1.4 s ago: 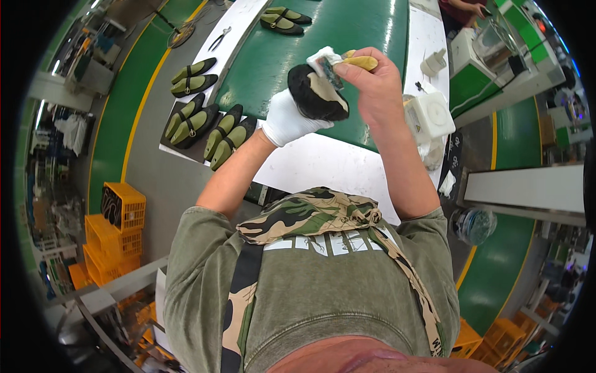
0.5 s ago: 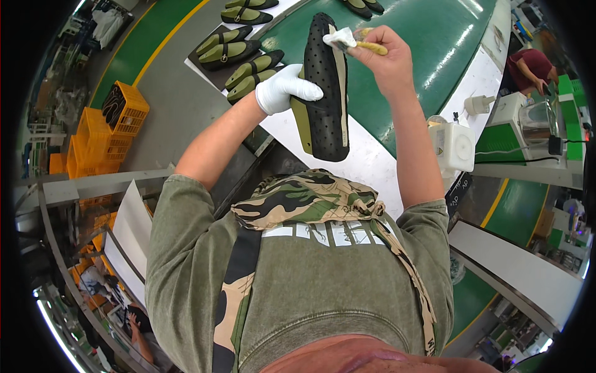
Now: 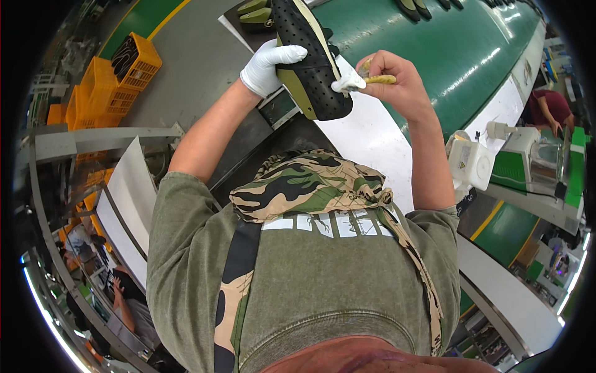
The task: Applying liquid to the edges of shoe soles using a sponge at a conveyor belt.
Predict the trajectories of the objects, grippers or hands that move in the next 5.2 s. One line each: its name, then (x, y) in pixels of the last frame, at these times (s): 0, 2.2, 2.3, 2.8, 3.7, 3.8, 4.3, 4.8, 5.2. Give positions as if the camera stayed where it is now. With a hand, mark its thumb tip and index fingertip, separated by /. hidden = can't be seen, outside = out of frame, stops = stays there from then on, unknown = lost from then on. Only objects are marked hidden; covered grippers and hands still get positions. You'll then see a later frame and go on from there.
yellow-handled clip with white sponge: (359, 82) (318, 68) (367, 83) (416, 118) (421, 100) (419, 88) (403, 87) (353, 74) (279, 51)
black dotted shoe on green last: (309, 58) hidden hidden hidden hidden hidden hidden (142, 263) (142, 263)
black dotted shoe on green last: (258, 17) (258, 17) (258, 17) (333, 11) (387, 28) (399, 43) (391, 101) (325, 103) (220, 92)
left hand: (300, 52)/(318, 37) (113, 201)/(112, 202) (145, 109)/(136, 107) (306, 60)/(311, 42) (337, 58)/(346, 53) (351, 70)/(358, 54) (369, 105)/(379, 87) (336, 95)/(333, 61) (271, 83)/(255, 51)
right hand: (363, 90)/(378, 80) (317, 64)/(322, 62) (370, 82)/(374, 81) (418, 120)/(420, 121) (424, 97)/(427, 101) (423, 88)/(427, 91) (402, 86)/(409, 87) (358, 71)/(364, 66) (278, 50)/(288, 43)

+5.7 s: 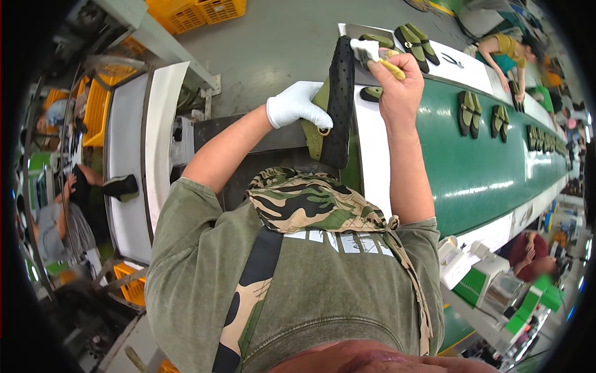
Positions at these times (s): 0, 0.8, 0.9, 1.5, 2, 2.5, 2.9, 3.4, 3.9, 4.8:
yellow-handled clip with white sponge: (375, 56) (327, 112) (333, 118) (350, 111) (395, 123) (422, 183) (429, 230) (437, 224) (465, 178) (465, 180)
black dotted shoe on green last: (333, 104) (282, 102) (285, 104) (265, 96) (133, 127) (135, 140) stops
black dotted shoe on green last: (372, 94) (372, 94) (372, 94) (372, 94) (372, 94) (372, 94) (392, 97) (419, 114) (446, 148) (441, 166)
left hand: (330, 125)/(339, 103) (267, 82)/(293, 80) (267, 81)/(295, 79) (244, 84)/(258, 79) (100, 145)/(112, 136) (274, 70)/(269, 54) (386, 109)/(392, 92) (425, 108)/(426, 111) (445, 172)/(464, 171) (441, 176)/(465, 166)
right hand: (373, 62)/(386, 64) (327, 118)/(340, 108) (332, 125)/(344, 113) (352, 117)/(361, 108) (391, 122)/(399, 117) (427, 184)/(427, 186) (432, 230)/(432, 232) (440, 222)/(439, 226) (467, 176)/(467, 181) (469, 180)/(469, 182)

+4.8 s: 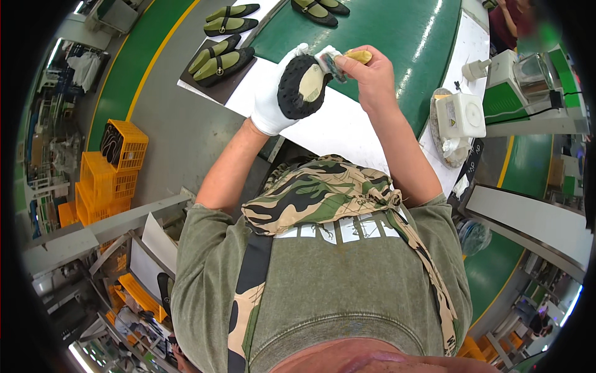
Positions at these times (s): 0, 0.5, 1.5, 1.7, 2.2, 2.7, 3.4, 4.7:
yellow-handled clip with white sponge: (340, 62) (316, 41) (215, 124) (204, 149) (207, 184) (177, 175) (295, 79) (459, 154)
black dotted shoe on green last: (303, 87) (302, 106) (211, 184) (199, 189) (177, 206) (166, 219) (136, 274) hidden
left hand: (318, 90)/(315, 57) (311, 128)/(306, 96) (208, 167)/(223, 143) (194, 174)/(205, 154) (175, 191)/(183, 174) (168, 202)/(175, 189) (137, 278)/(135, 272) (247, 118)/(242, 103)
right hand: (340, 58)/(347, 56) (317, 44)/(327, 36) (220, 131)/(221, 119) (210, 153)/(212, 141) (212, 187)/(208, 173) (181, 177)/(178, 165) (297, 76)/(304, 73) (460, 157)/(460, 156)

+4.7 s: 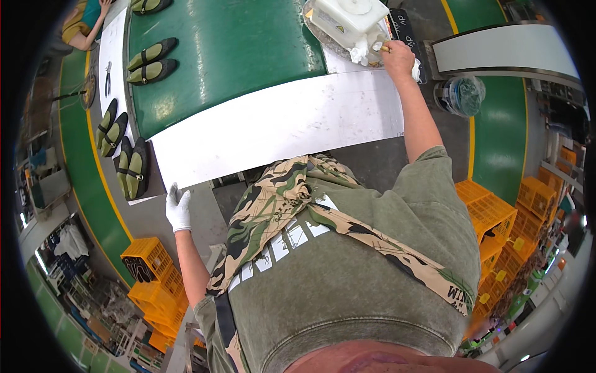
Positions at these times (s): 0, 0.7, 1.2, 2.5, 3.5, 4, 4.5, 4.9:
yellow-handled clip with white sponge: (381, 46) (391, 48) (413, 68) (346, 36) (144, 123) (123, 108) (118, 153) (141, 214)
black dotted shoe on green last: (153, 72) (153, 72) (161, 73) (148, 95) (173, 125) (180, 153) (178, 198) (170, 229)
left hand: (185, 192)/(173, 183) (154, 120)/(146, 111) (152, 80)/(151, 66) (177, 102)/(158, 69) (202, 122)/(165, 98) (199, 173)/(189, 138) (180, 210)/(183, 181) (161, 234)/(163, 212)
right hand: (384, 49)/(385, 47) (394, 51)/(395, 51) (410, 74)/(411, 75) (351, 39)/(355, 37) (141, 120)/(142, 102) (125, 110)/(125, 95) (120, 153)/(118, 140) (144, 213)/(137, 204)

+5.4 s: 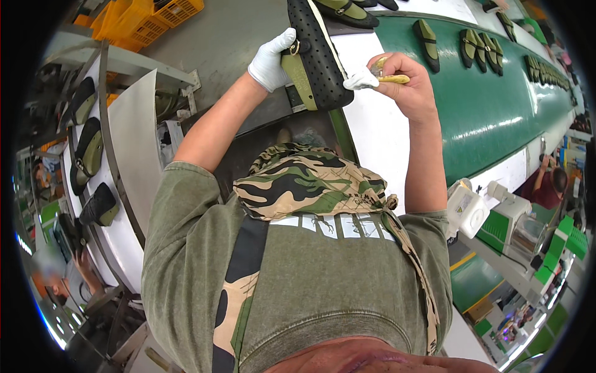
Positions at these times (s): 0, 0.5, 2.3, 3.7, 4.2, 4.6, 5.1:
yellow-handled clip with white sponge: (372, 79) (351, 55) (408, 95) (404, 258) (425, 246) (439, 218) (438, 210)
black dotted shoe on green last: (315, 54) (249, 41) hidden hidden hidden hidden hidden
crumpled white cloth: hidden hidden hidden (454, 238) (465, 261) (463, 252) (461, 247)
left hand: (291, 30)/(312, 32) (221, 34)/(240, 26) (57, 188)/(53, 190) (432, 214)/(435, 210) (448, 225)/(449, 231) (454, 221)/(451, 221) (454, 220)/(452, 220)
right hand: (374, 89)/(386, 79) (357, 60)/(365, 51) (413, 94)/(413, 92) (404, 263)/(404, 263) (424, 250)/(425, 251) (436, 219)/(437, 222) (437, 212)/(434, 215)

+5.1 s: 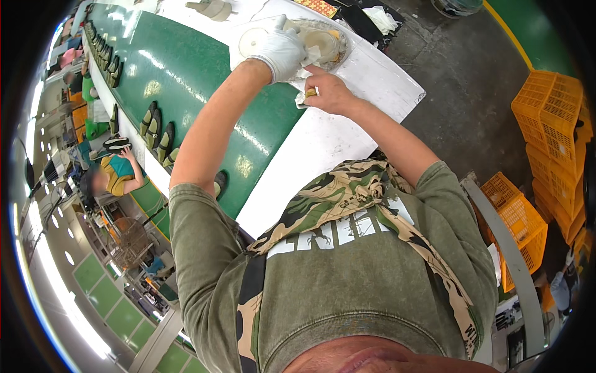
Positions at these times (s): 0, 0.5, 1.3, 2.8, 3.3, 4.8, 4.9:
yellow-handled clip with white sponge: (304, 97) (305, 89) (302, 86) (306, 86) (344, 91) (209, 187) (209, 190)
black dotted shoe on green last: (219, 185) (219, 185) (219, 185) (219, 185) (219, 185) (209, 232) (213, 240)
crumpled white cloth: (303, 74) (302, 73) (297, 75) (296, 83) hidden (266, 127) (266, 127)
left hand: (293, 63)/(298, 61) (294, 60)/(294, 55) (296, 56)/(299, 47) (294, 55)/(300, 49) (248, 104)/(239, 92) (224, 226)/(207, 219) (231, 228)/(210, 227)
right hand: (307, 99)/(314, 95) (307, 91)/(311, 86) (303, 88)/(307, 81) (307, 87)/(310, 82) (341, 90)/(341, 84) (206, 187)/(205, 179) (209, 192)/(208, 184)

